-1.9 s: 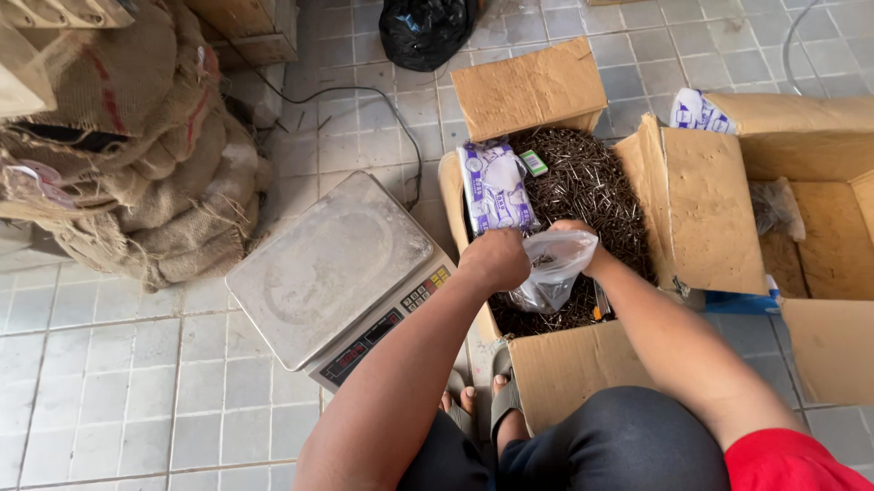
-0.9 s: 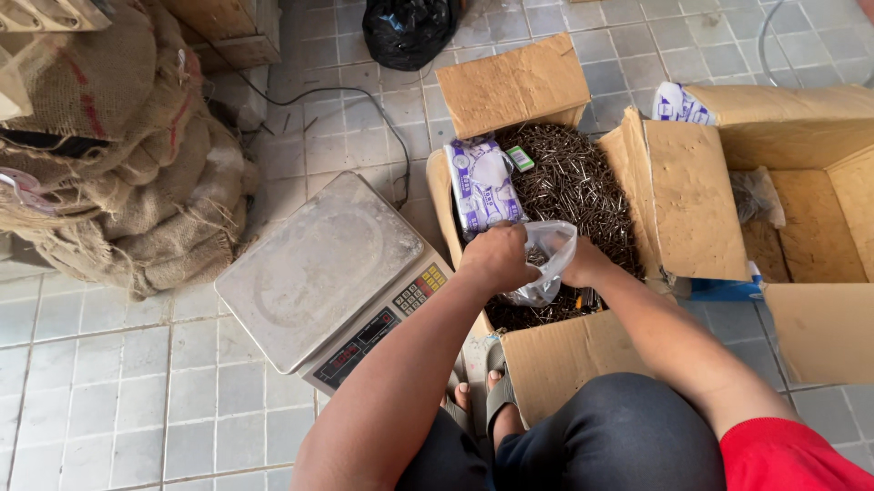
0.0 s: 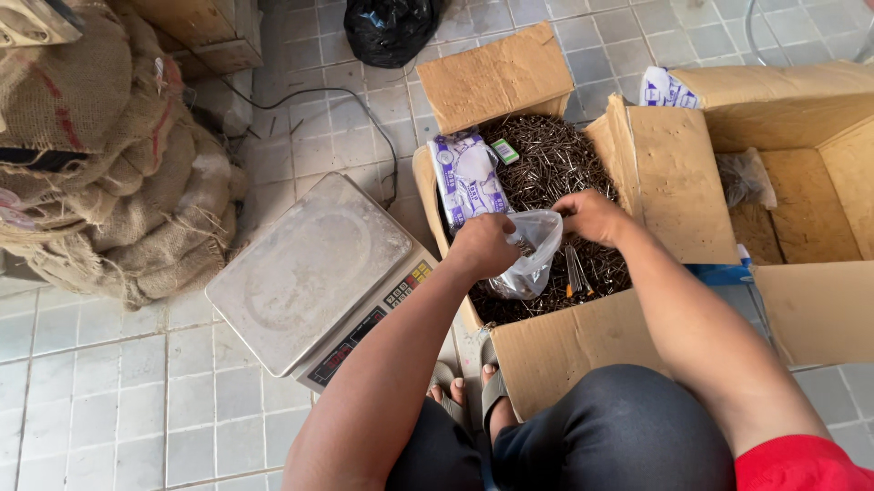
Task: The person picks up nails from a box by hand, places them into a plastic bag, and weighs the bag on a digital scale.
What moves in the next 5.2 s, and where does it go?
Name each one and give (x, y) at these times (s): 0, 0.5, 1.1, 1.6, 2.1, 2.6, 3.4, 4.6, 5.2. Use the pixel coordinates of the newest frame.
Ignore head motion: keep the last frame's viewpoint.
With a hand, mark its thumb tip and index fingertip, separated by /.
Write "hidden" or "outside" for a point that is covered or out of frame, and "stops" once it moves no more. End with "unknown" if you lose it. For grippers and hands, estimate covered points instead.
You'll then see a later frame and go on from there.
clear plastic bag of nails: (529, 254) (530, 254) (526, 263) (525, 255) (513, 245) (485, 216) (397, 219) (263, 303) (255, 298)
small bunch of dark nails: (561, 214) (548, 196) (532, 236) hidden hidden hidden hidden hidden hidden
left hand: (517, 253)/(514, 237) (532, 252)/(516, 225) (520, 254)/(513, 225) (518, 251)/(517, 228) (503, 226)/(513, 211) (454, 192)/(467, 180) (357, 192)/(364, 177) (236, 299)/(246, 284) (214, 259)/(227, 257)
right hand: (545, 227)/(545, 213) (550, 210)/(545, 193) (543, 235)/(528, 235) (540, 240)/(561, 233) (555, 217)/(569, 238) (528, 177)/(542, 195) (427, 169)/(445, 168) (273, 265)/(295, 277) (212, 262)/(251, 239)

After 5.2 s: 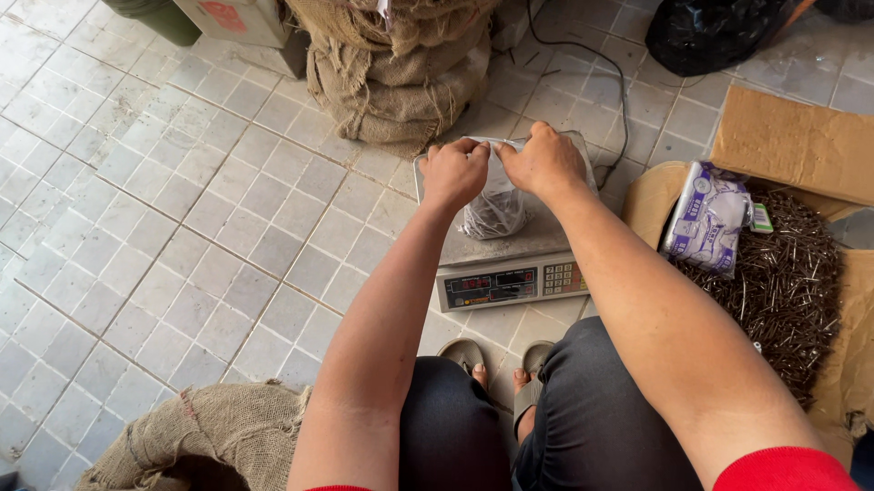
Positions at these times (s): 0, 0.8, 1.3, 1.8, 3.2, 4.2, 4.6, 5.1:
clear plastic bag of nails: (493, 195) (494, 199) (494, 194) (495, 195) (497, 195) (733, 254) (739, 339) (740, 340)
left hand: (488, 143)/(488, 148) (472, 170)/(471, 161) (474, 165)/(462, 151) (486, 154)/(454, 138) (488, 155)/(457, 138) (734, 198)/(710, 220) (723, 296)/(702, 303) (733, 311)/(708, 305)
right hand: (502, 145)/(530, 147) (518, 171)/(527, 174) (508, 164)/(523, 163) (496, 148)/(520, 138) (493, 140)/(528, 136) (803, 227)/(798, 239) (797, 336)/(788, 349) (724, 330)/(726, 335)

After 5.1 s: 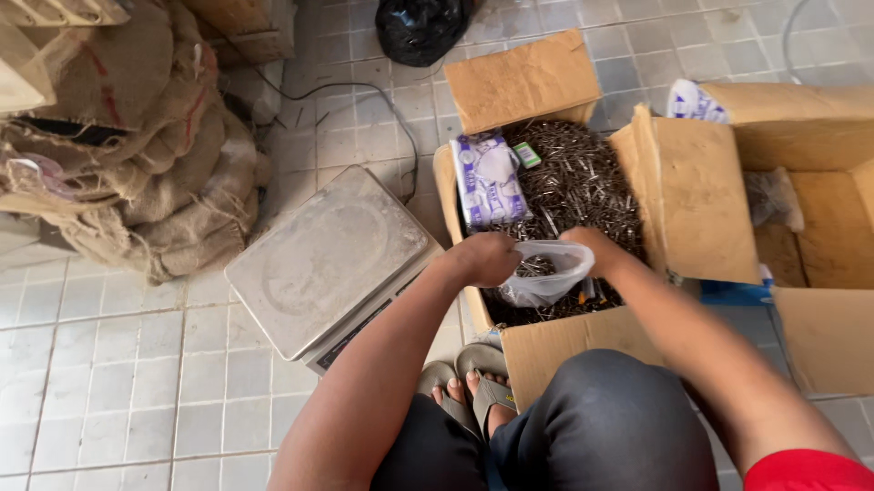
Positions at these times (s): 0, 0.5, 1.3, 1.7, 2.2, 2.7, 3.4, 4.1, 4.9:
clear plastic bag of nails: (541, 273) (533, 270) (544, 274) (552, 267) (533, 276) (541, 267) (483, 216) (476, 190) (293, 268)
small bunch of dark nails: hidden hidden (590, 249) (613, 226) (537, 242) hidden hidden hidden hidden
left hand: (518, 255)/(509, 257) (503, 256)/(500, 261) (516, 259)/(510, 268) (536, 241)/(520, 264) (530, 243)/(524, 256) (532, 241)/(521, 250) (448, 183)/(456, 210) (436, 149)/(443, 168) (242, 256)/(254, 270)
right hand: (549, 259)/(557, 260) (544, 276)/(542, 265) (579, 259)/(577, 253) (616, 242)/(603, 224) (542, 256)/(527, 252) (570, 259)/(574, 262) (529, 197)/(535, 213) (513, 162)/(525, 174) (316, 234)/(332, 232)

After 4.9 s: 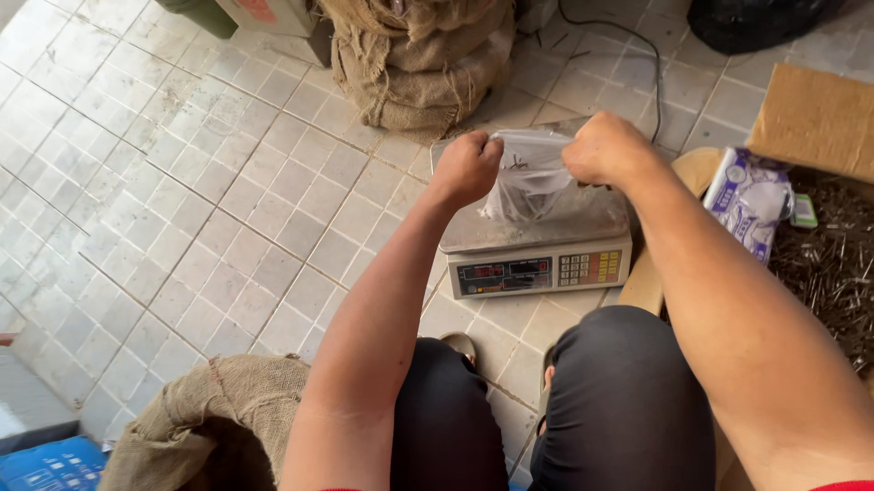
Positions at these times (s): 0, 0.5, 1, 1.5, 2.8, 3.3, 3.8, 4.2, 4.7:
clear plastic bag of nails: (527, 177) (502, 183) (498, 175) (501, 175) (504, 177) stops
left hand: (499, 141)/(493, 160) (480, 151)/(477, 165) (486, 132)/(458, 142) (495, 122)/(463, 126) (485, 147)/(456, 135) (484, 141)/(458, 132) (484, 139)/(454, 131) (485, 138)/(461, 140) (486, 139)/(451, 138)
right hand: (572, 160)/(579, 167) (535, 164)/(552, 174) (504, 132)/(522, 130) (503, 133)/(518, 125) (511, 147)/(530, 145) (509, 140)/(530, 131) (508, 140)/(531, 131) (505, 147)/(528, 142) (503, 140)/(534, 130)

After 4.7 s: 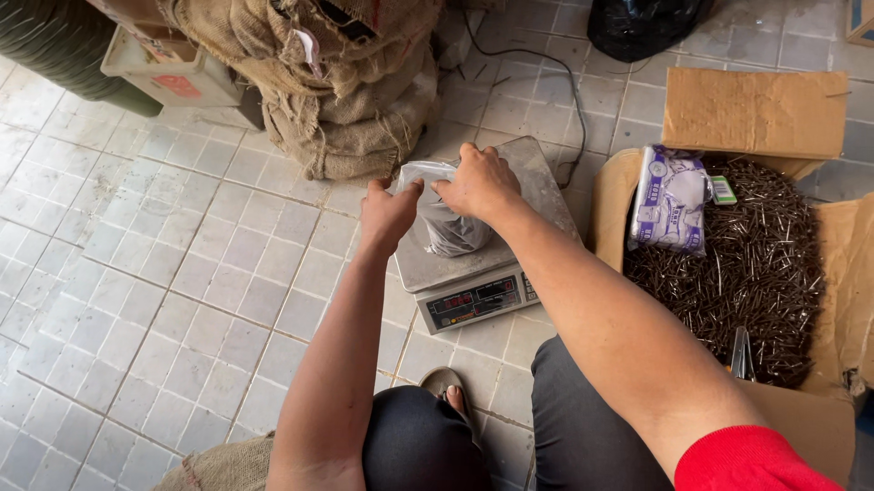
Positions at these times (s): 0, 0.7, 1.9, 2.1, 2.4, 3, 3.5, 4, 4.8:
clear plastic bag of nails: (449, 213) (448, 213) (449, 209) (481, 191) (615, 208) (720, 333) (727, 350) (713, 335) (735, 320)
small bunch of dark nails: hidden hidden hidden hidden hidden hidden hidden (664, 268) (785, 256)
left hand: (421, 180)/(389, 183) (423, 179)/(393, 183) (426, 178)/(424, 187) (457, 157)/(463, 177) (586, 154)/(581, 181) (691, 318)/(666, 313) (674, 350)/(651, 355) (663, 330)/(644, 331) (698, 307)/(686, 321)
right hand: (436, 181)/(464, 165) (436, 182)/(461, 163) (468, 186)/(475, 188) (516, 173)/(517, 185) (681, 187)/(675, 193) (764, 330)/(770, 342) (673, 293)/(666, 259) (666, 292)/(658, 265) (784, 257)/(794, 244)

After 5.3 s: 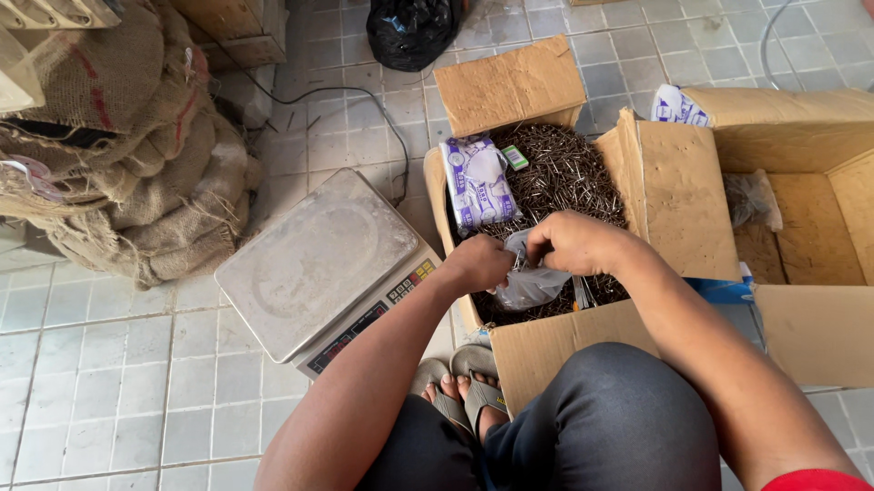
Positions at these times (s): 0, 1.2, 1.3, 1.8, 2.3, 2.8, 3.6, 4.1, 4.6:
clear plastic bag of nails: (530, 277) (539, 246) (523, 229) (345, 236) (271, 280) (268, 276) (272, 276) stops
left hand: (508, 259)/(512, 273) (514, 220)/(511, 229) (486, 207)/(480, 223) (296, 231)/(305, 244) (220, 281)/(233, 284) (233, 258)/(220, 257) (231, 248)/(211, 254) (224, 241)/(207, 255) (233, 267)/(238, 268)
right hand: (547, 262)/(529, 266) (579, 210)/(587, 225) (563, 196)/(571, 216) (369, 188)/(381, 198) (286, 240)/(306, 248) (251, 249)/(273, 226) (235, 238)/(267, 217) (217, 242)/(263, 207) (282, 240)/(281, 245)

